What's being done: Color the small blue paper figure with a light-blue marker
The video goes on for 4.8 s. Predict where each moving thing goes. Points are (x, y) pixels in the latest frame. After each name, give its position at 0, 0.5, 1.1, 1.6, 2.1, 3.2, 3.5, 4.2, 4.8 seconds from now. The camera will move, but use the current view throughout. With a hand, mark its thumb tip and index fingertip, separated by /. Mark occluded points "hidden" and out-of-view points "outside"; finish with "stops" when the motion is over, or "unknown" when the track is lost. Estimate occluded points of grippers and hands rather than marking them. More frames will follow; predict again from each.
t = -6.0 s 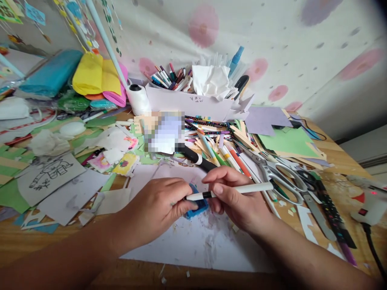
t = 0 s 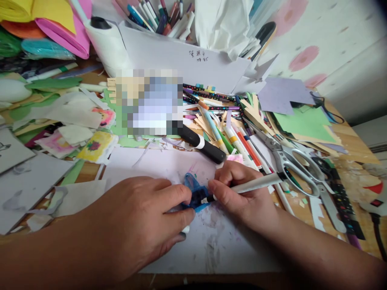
small blue paper figure: hidden (197, 200) (196, 204) (211, 193) (183, 217) hidden hidden (176, 193) (191, 190)
white marker with black band: (245, 188) (336, 152) (214, 192) (247, 190) (227, 215) (283, 187) (259, 191) (255, 169) hidden
white marker cap: hidden (156, 183) hidden hidden hidden (152, 171) (164, 183) hidden hidden
right hand: (210, 183)/(231, 196) (309, 125)/(307, 140) (207, 213)/(204, 200) (225, 194)/(223, 201) (204, 225)/(206, 230) (265, 181)/(255, 177) (245, 203)/(246, 191) (233, 164)/(222, 154) (210, 201)/(212, 157)

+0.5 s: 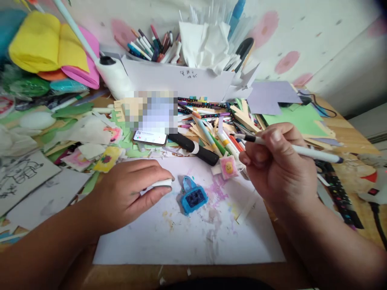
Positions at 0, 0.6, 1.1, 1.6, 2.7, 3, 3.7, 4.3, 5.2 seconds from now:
small blue paper figure: (193, 197) (194, 202) (198, 187) (179, 207) (178, 214) (178, 214) (175, 192) (183, 187) (208, 239)
white marker with black band: (290, 148) (210, 191) (230, 185) (215, 206) (252, 178) (235, 184) (238, 167) hidden hidden
white marker cap: (158, 185) hidden hidden hidden (154, 175) (163, 182) hidden hidden hidden
left hand: (167, 186)/(172, 183) (170, 178)/(182, 173) (172, 169)/(179, 165) (176, 178)/(173, 176) (164, 176)/(164, 164) (175, 188)/(168, 180) (175, 180)/(163, 154) (171, 189)/(175, 165) (183, 204)/(203, 206)
right hand: (268, 129)/(272, 141) (205, 210)/(201, 199) (213, 190)/(209, 194) (198, 216)/(197, 217) (237, 175)/(232, 173) (222, 193)/(225, 184) (219, 164)/(210, 157) (202, 196)/(199, 160) (200, 225)/(202, 219)

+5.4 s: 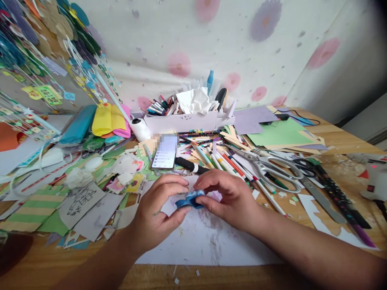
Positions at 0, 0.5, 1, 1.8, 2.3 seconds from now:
small blue paper figure: (190, 200) (182, 199) (178, 202) (188, 194) (177, 199)
left hand: (185, 203)/(189, 193) (182, 201)/(185, 201) (178, 199)/(182, 204) (183, 198)/(180, 195) (165, 182)/(165, 182)
right hand: (197, 200)/(199, 196) (200, 208)/(196, 201) (200, 203)/(193, 203) (196, 187)/(201, 181) (196, 201)/(197, 186)

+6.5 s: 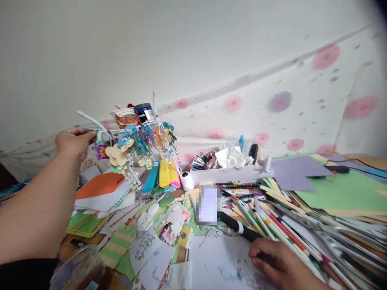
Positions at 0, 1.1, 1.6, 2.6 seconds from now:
right hand: (254, 262)/(256, 269) (256, 249)/(261, 263) (258, 250)/(261, 261) (259, 245)/(258, 251)

